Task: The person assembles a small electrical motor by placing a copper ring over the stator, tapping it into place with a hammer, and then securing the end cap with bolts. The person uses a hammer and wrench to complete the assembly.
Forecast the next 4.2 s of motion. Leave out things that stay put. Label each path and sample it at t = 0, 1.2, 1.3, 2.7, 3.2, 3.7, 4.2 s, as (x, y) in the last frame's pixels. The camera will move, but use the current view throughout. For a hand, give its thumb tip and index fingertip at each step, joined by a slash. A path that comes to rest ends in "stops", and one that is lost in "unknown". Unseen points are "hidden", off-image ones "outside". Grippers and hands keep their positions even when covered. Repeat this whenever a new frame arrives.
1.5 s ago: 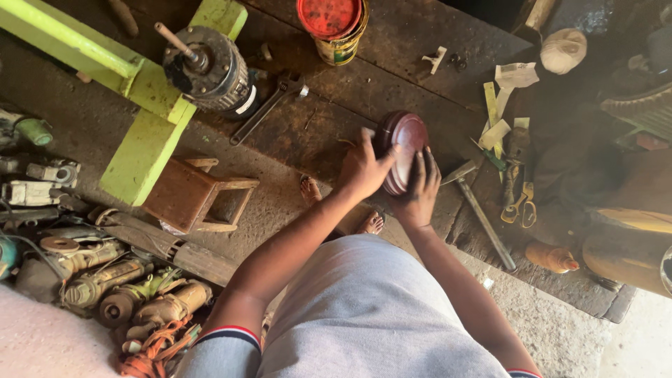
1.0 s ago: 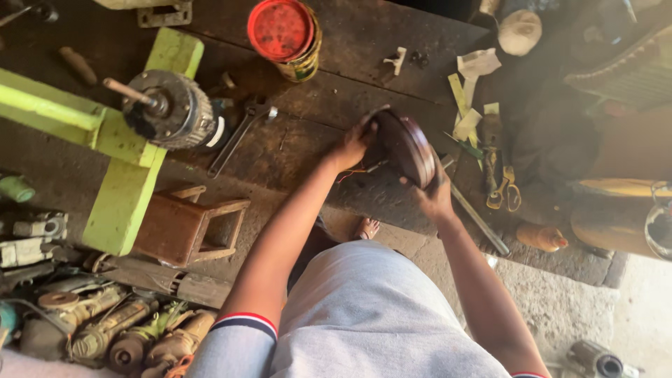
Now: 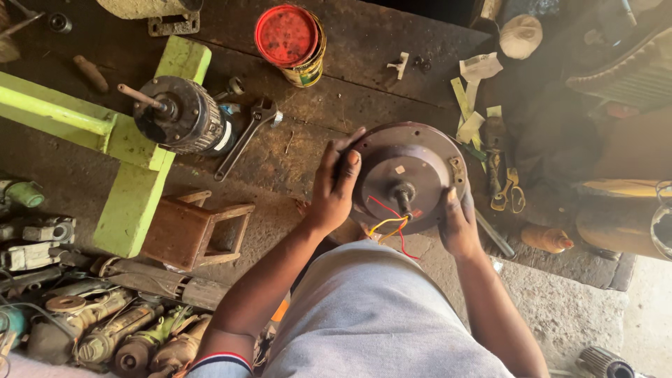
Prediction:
round maroon fan motor with wires: (407, 176) (372, 182) (370, 184) stops
metal-handled hammer: (480, 217) (480, 217) (480, 217) (480, 217) (452, 190) (401, 185) (406, 187)
left hand: (356, 155)/(362, 133) (341, 159)/(342, 145) (340, 162)/(341, 149) (339, 156)/(341, 146) (339, 158)/(339, 147) (338, 161)/(338, 150) (335, 166)/(333, 156)
right hand: (457, 192)/(449, 167) (409, 181)/(407, 167) (403, 181)/(399, 169) (405, 177)/(410, 177) (453, 190)/(454, 172) (407, 194)/(399, 169) (406, 197)/(399, 174)

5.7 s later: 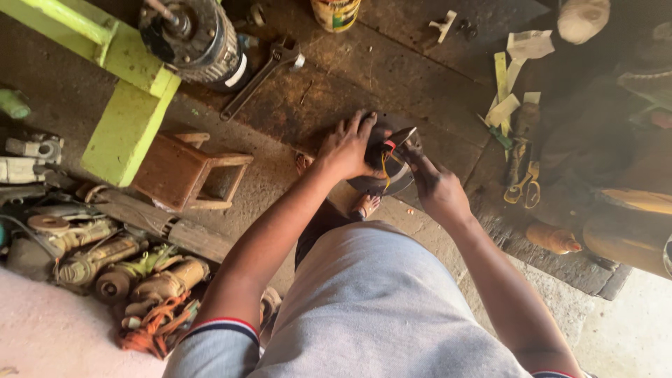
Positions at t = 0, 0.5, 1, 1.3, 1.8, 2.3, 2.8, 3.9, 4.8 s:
metal-handled hammer: (419, 165) (419, 159) (435, 167) (437, 164) (465, 172) stops
right hand: (419, 166)/(415, 144) (422, 169)/(417, 146) (430, 176)/(430, 150) (440, 176)/(441, 153) (401, 167)/(407, 146) (380, 157)/(387, 151) (383, 160)/(380, 141) (463, 55)/(469, 35) (460, 67)/(464, 60)

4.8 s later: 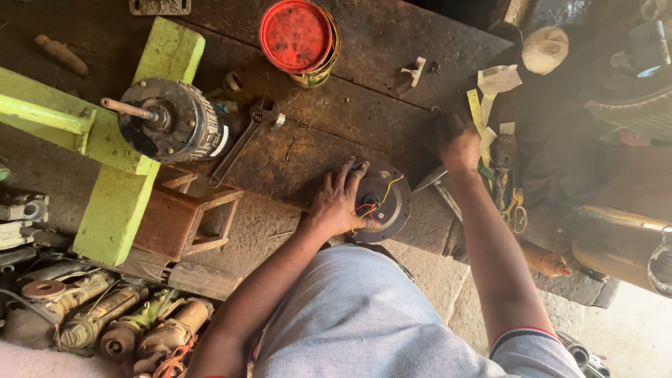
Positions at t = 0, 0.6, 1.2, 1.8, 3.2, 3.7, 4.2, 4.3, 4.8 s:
left hand: (375, 230)/(362, 163) (376, 231)/(361, 164) (391, 219)/(369, 162) (394, 206)/(373, 161) stops
right hand: (437, 119)/(440, 112) (428, 101)/(437, 95) (435, 161)/(429, 151) (398, 182)/(399, 176) (402, 181)/(400, 170) (398, 183)/(392, 165) (408, 183)/(411, 180) (400, 180)/(403, 168) (395, 177)/(398, 167)

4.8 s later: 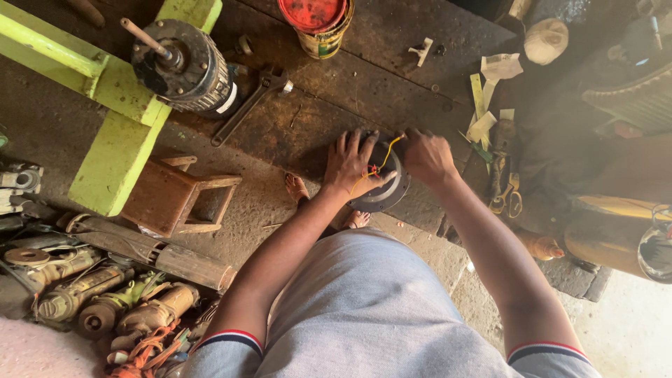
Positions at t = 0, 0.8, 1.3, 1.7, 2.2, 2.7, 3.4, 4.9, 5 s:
left hand: (392, 178)/(376, 131) (394, 176)/(375, 130) (394, 177)/(377, 130) (393, 177)/(377, 130) (393, 178)/(376, 131) (393, 177)/(376, 131) (356, 149)/(351, 123) (351, 140)/(353, 130) (351, 140)/(353, 130)
right hand: (396, 143)/(399, 135) (397, 149)/(401, 146) (401, 150)/(401, 139) (395, 151)/(396, 143) (395, 149)/(396, 144) (396, 146)/(395, 137) (426, 160)/(428, 149) (401, 165)/(402, 164) (400, 166)/(402, 165)

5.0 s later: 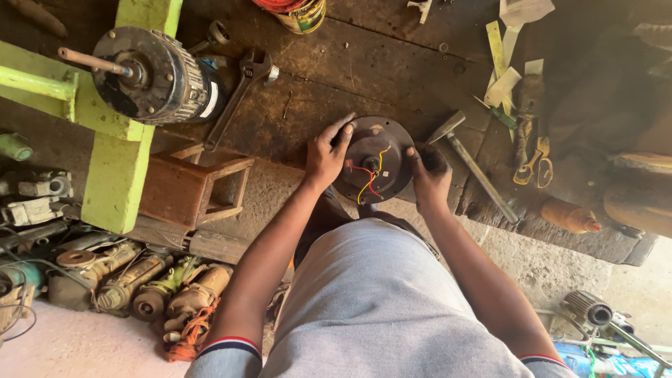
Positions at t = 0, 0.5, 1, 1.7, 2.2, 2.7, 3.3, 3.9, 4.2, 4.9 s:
right hand: (408, 149)/(411, 145) (403, 134)/(405, 125) (393, 124)/(393, 117) (388, 130)/(386, 117) (389, 126)/(383, 118) (386, 122)/(384, 109) (379, 122)/(386, 109) (379, 121)/(389, 116) (376, 123)/(387, 114) (407, 94)/(411, 89)

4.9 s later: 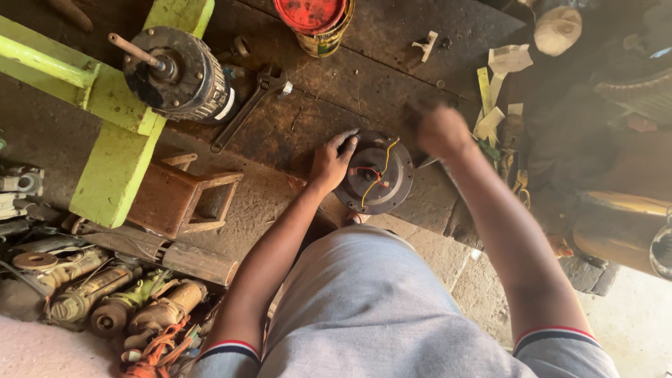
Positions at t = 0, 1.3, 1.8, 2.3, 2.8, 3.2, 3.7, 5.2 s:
round maroon fan motor with wires: (373, 172) (370, 156) (370, 159) (370, 159) (370, 159) (370, 159) (370, 159) (368, 167)
small metal bolt: hidden hidden hidden hidden (419, 168) (428, 188) (416, 195) hidden
left hand: (357, 136)/(357, 128) (348, 127)/(349, 118) (331, 140)/(329, 128) (318, 139)/(319, 129) (415, 174)/(409, 166) (416, 195)/(412, 191) (405, 203)/(406, 200) (386, 173)/(387, 131)
right hand: (409, 119)/(412, 115) (459, 65)/(463, 58) (459, 60)/(454, 57) (458, 70)/(455, 65) (414, 172)/(421, 167) (439, 199)/(441, 192) (422, 205)/(434, 206) (402, 195)/(405, 190)

